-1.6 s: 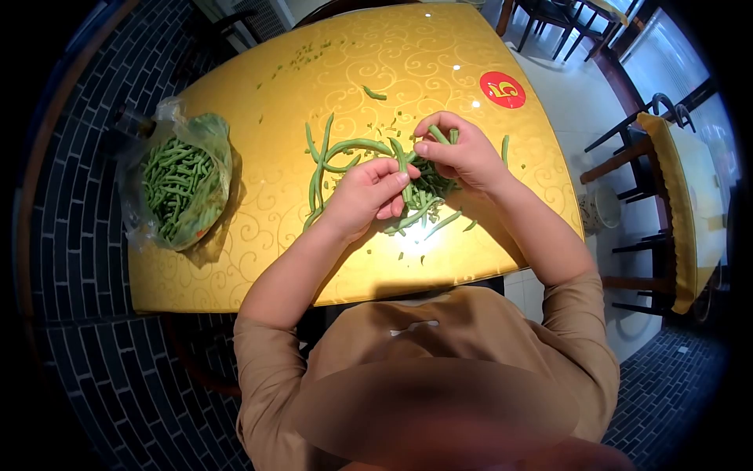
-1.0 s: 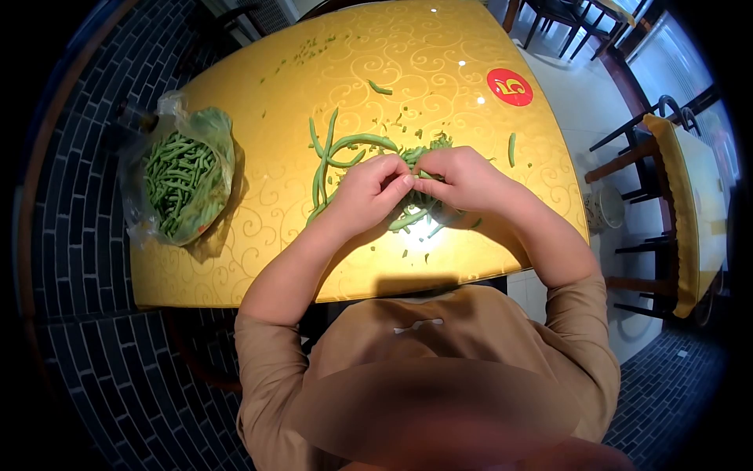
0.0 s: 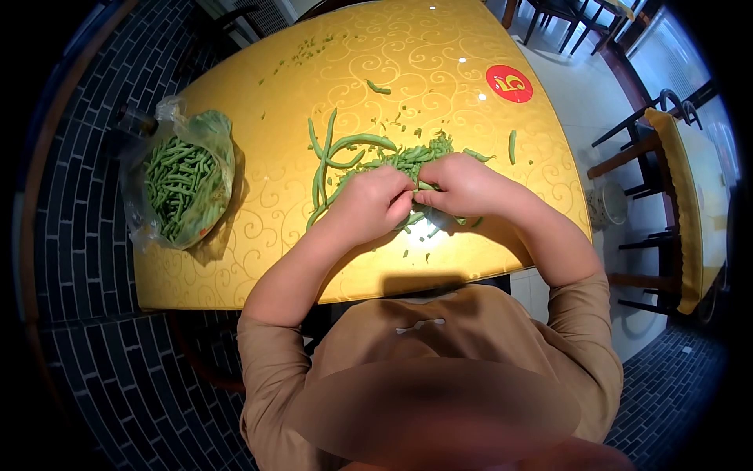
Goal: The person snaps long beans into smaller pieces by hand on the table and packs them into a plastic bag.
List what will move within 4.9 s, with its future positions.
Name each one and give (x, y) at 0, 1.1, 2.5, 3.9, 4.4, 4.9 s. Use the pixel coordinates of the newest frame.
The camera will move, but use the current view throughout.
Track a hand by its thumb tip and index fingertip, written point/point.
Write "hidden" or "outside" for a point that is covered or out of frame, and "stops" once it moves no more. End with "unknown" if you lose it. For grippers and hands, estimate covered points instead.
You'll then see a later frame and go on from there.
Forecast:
bunch of snapped bean pieces: (429, 185) (449, 139) (452, 137) (424, 194) (440, 143) (432, 183)
long straight green bean: (325, 153) (325, 151) (350, 132) (397, 160) (421, 175) (418, 186)
left hand: (406, 193)/(408, 190) (324, 158)/(316, 149) (355, 133)/(360, 131) (395, 163)/(403, 167) (422, 189)/(421, 193) (407, 180)/(404, 183)
right hand: (420, 199)/(436, 191) (425, 144)/(428, 143) (434, 142)/(424, 144) (423, 200)/(421, 189) (417, 151)/(416, 150) (420, 205)/(419, 192)

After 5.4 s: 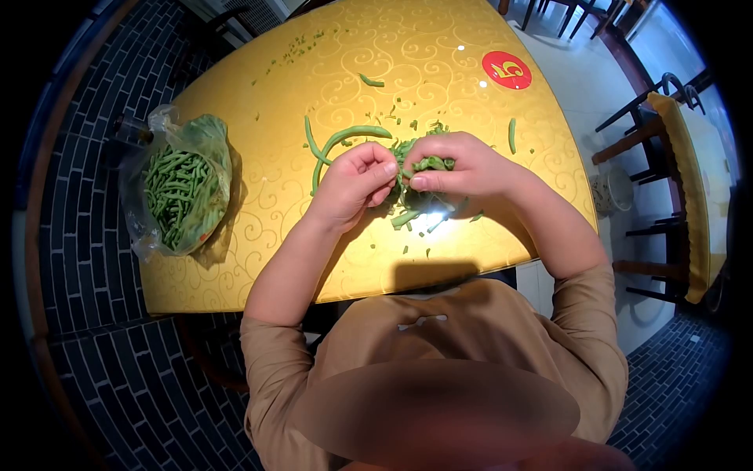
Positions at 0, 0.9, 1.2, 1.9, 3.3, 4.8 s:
bunch of snapped bean pieces: (431, 165) (452, 149) (447, 159) (447, 147) (427, 164) (425, 152)
long bent green bean: (319, 155) (347, 140) (356, 130) (359, 132) (394, 141) (412, 171)
left hand: (394, 167)/(394, 165) (357, 153)/(364, 144) (366, 159)/(379, 149) (368, 159)/(380, 151) (377, 151)/(376, 131) (417, 179)/(421, 194)
right hand: (417, 182)/(412, 170) (423, 128)/(424, 136) (418, 139)/(419, 153) (422, 144)/(422, 148) (402, 178)/(405, 181) (401, 158)/(404, 158)

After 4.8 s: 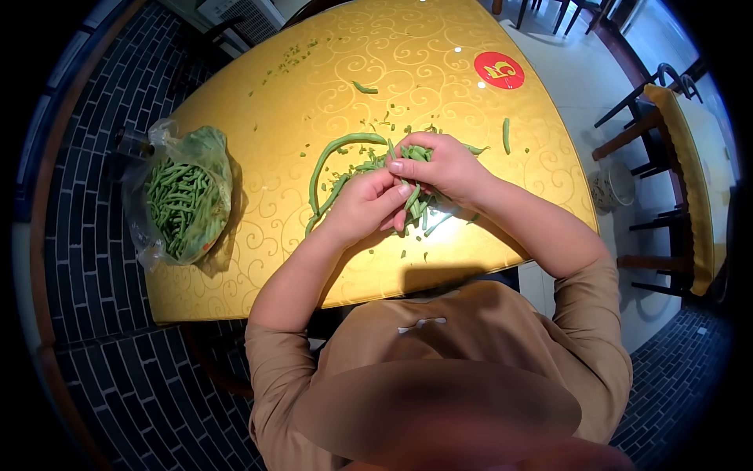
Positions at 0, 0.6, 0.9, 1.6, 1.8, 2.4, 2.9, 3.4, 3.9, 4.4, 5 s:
bunch of snapped bean pieces: (416, 157) (413, 184) (429, 169) (433, 158) (426, 170) (420, 190) (441, 154) (429, 163) (416, 186) (427, 164) (413, 180)
long thick curved green bean: (329, 147) (329, 147) (329, 147) (311, 138) (294, 128) (327, 129) (311, 143) (300, 139) (361, 154) (385, 152) (371, 158)
left hand: (409, 184)/(415, 199) (387, 169)/(390, 183) (384, 164)/(387, 165) (308, 146)/(309, 136) (297, 138)/(298, 128) (334, 140)/(332, 135) (333, 142)/(326, 135) (318, 138)/(313, 130) (367, 158)/(373, 150) (391, 170)/(388, 131) (375, 158)/(380, 153)
right hand: (393, 164)/(396, 164) (394, 196)/(396, 187) (404, 157)/(404, 160) (403, 151)/(407, 152) (396, 164)/(395, 166) (391, 200)/(390, 205) (419, 136)/(412, 140) (408, 175)/(408, 170) (391, 200)/(399, 188) (401, 150)/(397, 153) (391, 189)/(393, 181)

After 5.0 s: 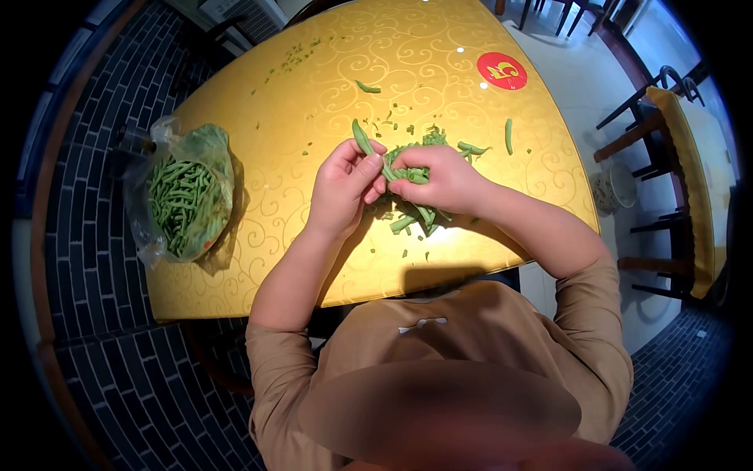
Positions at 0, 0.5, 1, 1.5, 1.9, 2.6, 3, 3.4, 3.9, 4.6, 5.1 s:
bunch of snapped bean pieces: (415, 179) (425, 152) (434, 152) (252, 179) hidden hidden hidden hidden hidden hidden hidden
long thick curved green bean: (374, 157) (392, 152) hidden hidden hidden hidden hidden hidden hidden hidden hidden
thin wavy green bean: (330, 204) (330, 204) (330, 204) (330, 204) (330, 204) (330, 204) (353, 164) (340, 144) (328, 140) (351, 151) (343, 145)
left hand: (378, 156)/(382, 152) (395, 168)/(399, 166) (393, 177)/(393, 184) (378, 211)/(385, 198) (381, 210)/(383, 209) (288, 127)/(296, 131) (346, 179)/(346, 173) (327, 143)/(334, 140) (311, 134)/(320, 128) (347, 147)/(354, 147) (351, 147)/(355, 141)
right hand: (393, 188)/(395, 180) (404, 153)/(400, 139) (418, 128)/(417, 131) (221, 175)/(233, 168) (138, 193)/(144, 155) (343, 185)/(327, 185) (363, 152)/(354, 145) (357, 193)/(366, 206) (366, 181)/(361, 180) (363, 180)/(375, 175) (501, 129)/(517, 123)

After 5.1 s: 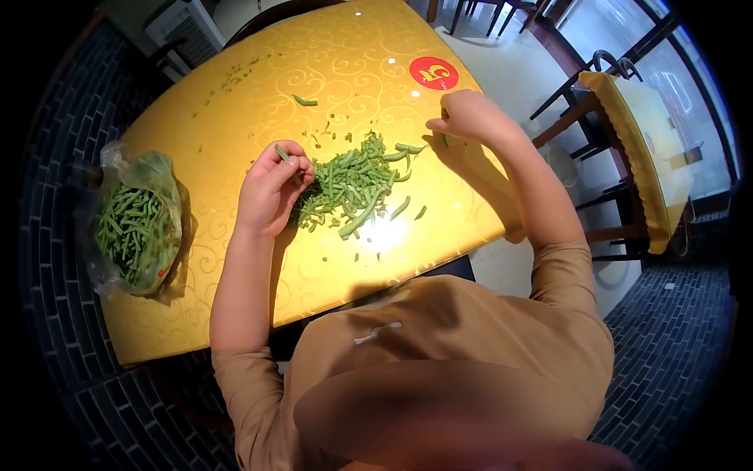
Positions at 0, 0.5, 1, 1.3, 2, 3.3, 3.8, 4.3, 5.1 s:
thin wavy green bean: (286, 157) (300, 173) (273, 172) (273, 174) (243, 163) (306, 182) (289, 170) (320, 185) (304, 179)
short green bean piece: (445, 130) (352, 165) (306, 158) (309, 158) (269, 158) hidden hidden hidden hidden
short thick green bean piece: (358, 220) (358, 220) (358, 220) (358, 220) (337, 163) (349, 169) (334, 182) (344, 206) (322, 205)
short thin green bean piece: (400, 208) (400, 208) (400, 208) (400, 208) (400, 208) (400, 208) (400, 208) (400, 208) (383, 214)
left hand: (295, 157)/(298, 151) (327, 168)/(339, 157) (301, 156)/(301, 158) (293, 156)/(301, 155) (269, 152)/(274, 143) (337, 182)/(340, 165) (318, 161)/(321, 157) (352, 192)/(351, 194) (337, 175)/(338, 177)
right hand: (436, 126)/(452, 119) (362, 167)/(365, 179) (333, 168)/(333, 177) (349, 144)/(339, 157) (364, 171)/(367, 171) (367, 176)/(360, 174) (376, 157)/(365, 158) (364, 191)/(354, 181) (405, 216)/(404, 205)

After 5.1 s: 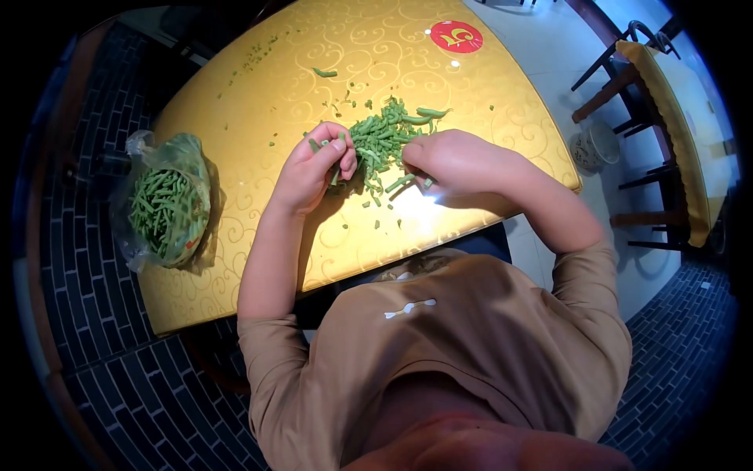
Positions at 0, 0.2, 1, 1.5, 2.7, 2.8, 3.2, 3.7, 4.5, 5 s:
clear plastic bag of beans: (167, 203) (167, 203) (167, 203) (167, 203) (195, 253) (188, 259) (214, 261) (225, 269) (230, 282) (226, 268)
thin wavy green bean: (315, 147) (334, 161) hidden hidden hidden hidden hidden hidden hidden hidden
short thin green bean piece: (404, 180) (372, 146) (164, 172) hidden hidden hidden hidden hidden hidden hidden
left hand: (345, 141)/(348, 143) (370, 173)/(367, 143) (157, 158)/(164, 163) (139, 222)/(128, 216) (42, 265)/(49, 246) (50, 276)/(63, 233) (86, 254)/(98, 247) (144, 245)/(128, 211) (151, 327)/(154, 326) (162, 290)/(154, 268)
right hand: (423, 181)/(422, 170) (387, 171)/(386, 162) (370, 191)/(348, 159) (326, 182)/(312, 165) (53, 233)/(62, 234) (51, 261)/(56, 252) (137, 290)/(129, 270) (168, 307)/(157, 303) (149, 302)/(154, 306) (171, 311)/(162, 313)

